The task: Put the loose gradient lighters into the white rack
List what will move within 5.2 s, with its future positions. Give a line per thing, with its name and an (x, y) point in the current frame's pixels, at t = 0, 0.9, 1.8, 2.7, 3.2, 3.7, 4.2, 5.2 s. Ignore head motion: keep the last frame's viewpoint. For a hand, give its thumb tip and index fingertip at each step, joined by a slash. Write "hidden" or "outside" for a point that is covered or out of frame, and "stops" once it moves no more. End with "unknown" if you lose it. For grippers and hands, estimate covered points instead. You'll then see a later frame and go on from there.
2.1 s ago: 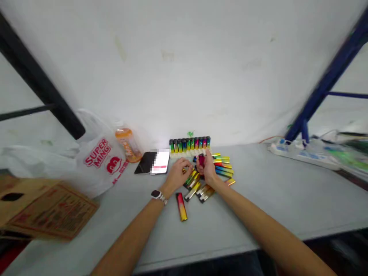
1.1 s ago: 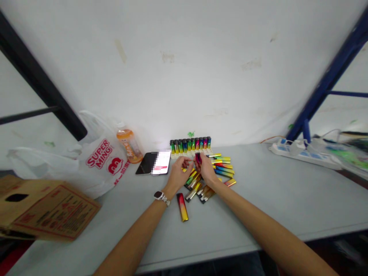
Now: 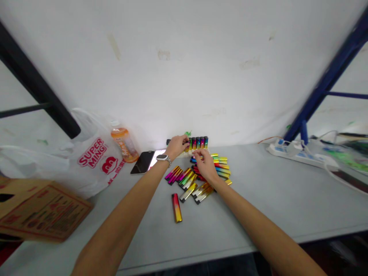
red gradient lighter: hidden hidden hidden (201, 160) (200, 160) (199, 160) (189, 157) (192, 142)
left hand: (189, 144)/(190, 142) (186, 144)/(187, 147) (181, 161)/(183, 162) (183, 164)/(186, 164) (184, 165)/(186, 166) (184, 165)/(186, 165) (186, 156)/(187, 156) (192, 143)/(195, 145)
right hand: (196, 154)/(193, 154) (198, 159)/(197, 159) (190, 159)/(190, 158) (201, 153)/(199, 164) (200, 153)/(198, 164) (200, 152)/(198, 164) (191, 154)/(189, 160) (205, 151)/(204, 151)

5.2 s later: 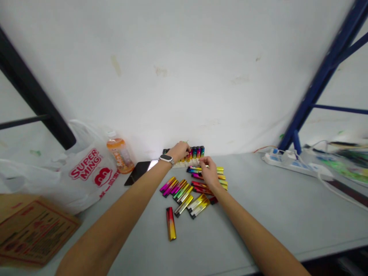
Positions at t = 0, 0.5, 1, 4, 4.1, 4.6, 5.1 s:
silver-gold gradient lighter: hidden hidden hidden (197, 171) (197, 171) (195, 168) (195, 162)
left hand: (188, 154)/(191, 155) (187, 153)/(190, 153) (188, 152)/(190, 154) (186, 181)/(192, 181) stops
right hand: (201, 162)/(200, 162) (203, 161)/(201, 161) (204, 160)/(203, 160) (199, 164)/(196, 176) (198, 165)/(196, 176) (197, 159)/(191, 169) (190, 160)/(192, 161)

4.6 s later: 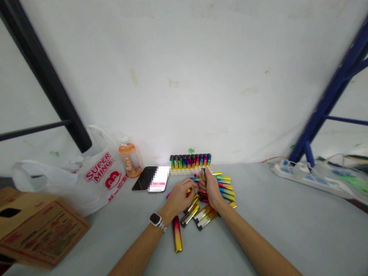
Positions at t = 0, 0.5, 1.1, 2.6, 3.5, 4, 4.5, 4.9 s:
silver-gold gradient lighter: (204, 176) (203, 169) (197, 161) stops
silver-gold gradient lighter: hidden hidden hidden (196, 175) (206, 176) (209, 179) stops
right hand: (206, 167)/(199, 176) (199, 167)/(200, 168) (196, 162)/(197, 159) (202, 179)/(203, 177) (208, 168)/(202, 177) (209, 172)/(207, 184) (211, 170)/(207, 186) (209, 173)/(207, 186)

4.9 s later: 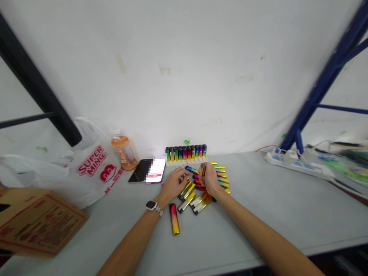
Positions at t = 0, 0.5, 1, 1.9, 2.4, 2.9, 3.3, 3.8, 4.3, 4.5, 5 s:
silver-gold gradient lighter: (203, 169) (202, 169) (201, 161) (196, 153) stops
blue gradient lighter: (191, 169) (191, 169) (191, 169) (191, 169) (191, 169) (188, 169) (193, 161) (203, 164) (203, 167) stops
left hand: (185, 177)/(191, 177) (185, 177)/(191, 177) (185, 177)/(191, 177) (185, 178)/(190, 177) (184, 178)/(190, 177) (174, 170)/(178, 171) (174, 170)/(178, 171) (182, 174)/(186, 175) stops
right hand: (203, 162)/(201, 175) (203, 162)/(200, 175) (199, 162)/(198, 163) (198, 152)/(196, 150) (201, 154)/(196, 148) (190, 172)/(192, 170) (189, 161)/(194, 162) (203, 155)/(201, 159) (197, 163)/(201, 173) (197, 166)/(199, 174) (196, 167)/(199, 175)

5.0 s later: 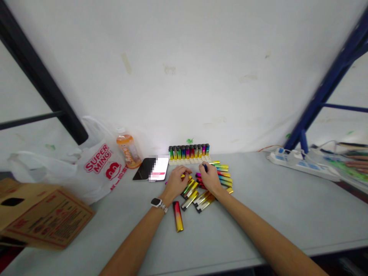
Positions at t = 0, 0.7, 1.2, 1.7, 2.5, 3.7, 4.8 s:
blue gradient lighter: (205, 168) (206, 168) (204, 164) (207, 158) (204, 150) hidden (205, 151)
blue gradient lighter: hidden hidden hidden hidden (212, 163) (205, 160) (209, 167)
right hand: (200, 165)/(203, 173) (201, 165)/(202, 172) (200, 163)/(200, 164) (206, 156)/(205, 154) (206, 149)/(204, 149) (201, 159)/(200, 157) (208, 163)/(207, 173)

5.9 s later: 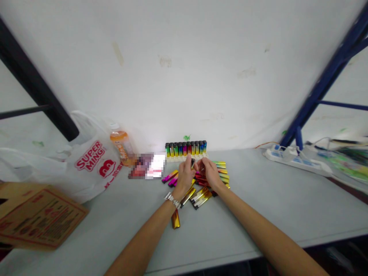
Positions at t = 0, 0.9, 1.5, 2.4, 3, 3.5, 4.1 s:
blue gradient lighter: (193, 163) (194, 164) (207, 147) stops
green gradient lighter: (220, 163) (220, 163) (220, 163) (218, 161) (216, 159) (191, 158) (192, 167)
left hand: (190, 155)/(196, 170) (187, 156)/(195, 173) (196, 160)/(200, 167) (197, 154)/(200, 160) (201, 152)/(203, 155) (190, 157)/(189, 157) (189, 158)/(193, 174)
right hand: (202, 158)/(199, 168) (195, 167)/(195, 164) (208, 148)/(207, 146) (214, 152)/(209, 144) (218, 164)/(216, 161) (191, 162)/(193, 161) (199, 164)/(202, 172)

